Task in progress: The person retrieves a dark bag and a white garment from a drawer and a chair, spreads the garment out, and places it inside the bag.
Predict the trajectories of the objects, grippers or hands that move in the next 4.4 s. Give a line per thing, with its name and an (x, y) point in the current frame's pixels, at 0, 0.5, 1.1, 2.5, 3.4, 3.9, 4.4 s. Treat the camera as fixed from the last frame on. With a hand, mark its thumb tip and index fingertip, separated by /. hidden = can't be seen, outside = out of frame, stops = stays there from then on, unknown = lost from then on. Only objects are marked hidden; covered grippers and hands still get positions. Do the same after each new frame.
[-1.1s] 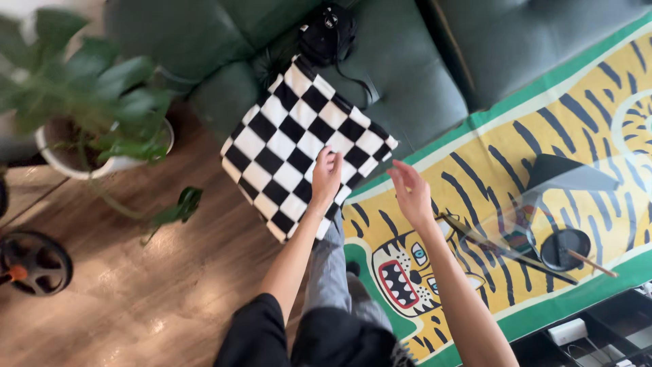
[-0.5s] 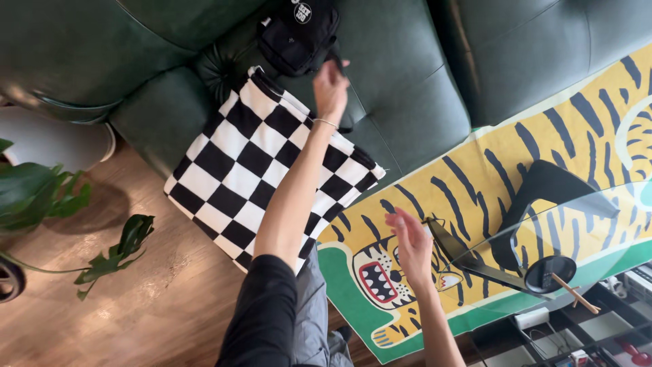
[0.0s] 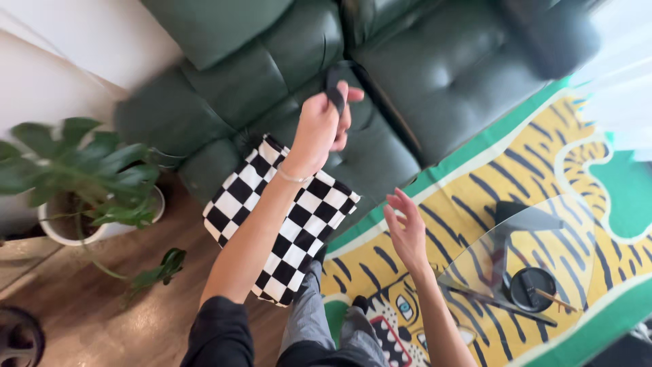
small black shoulder bag: (335, 100) outside outside outside outside outside outside
left hand: (340, 81)/(360, 97) outside outside outside outside outside outside
right hand: (386, 208)/(397, 189) (309, 359)/(315, 334) outside outside outside outside outside

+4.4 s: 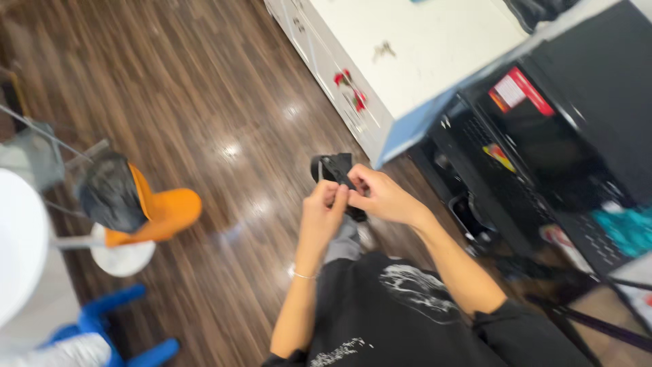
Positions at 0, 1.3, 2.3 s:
small black shoulder bag: (339, 178) outside outside
bunch of silver keys: (383, 50) outside hidden
left hand: (345, 188)/(344, 190) outside outside
right hand: (346, 197)/(356, 188) outside outside

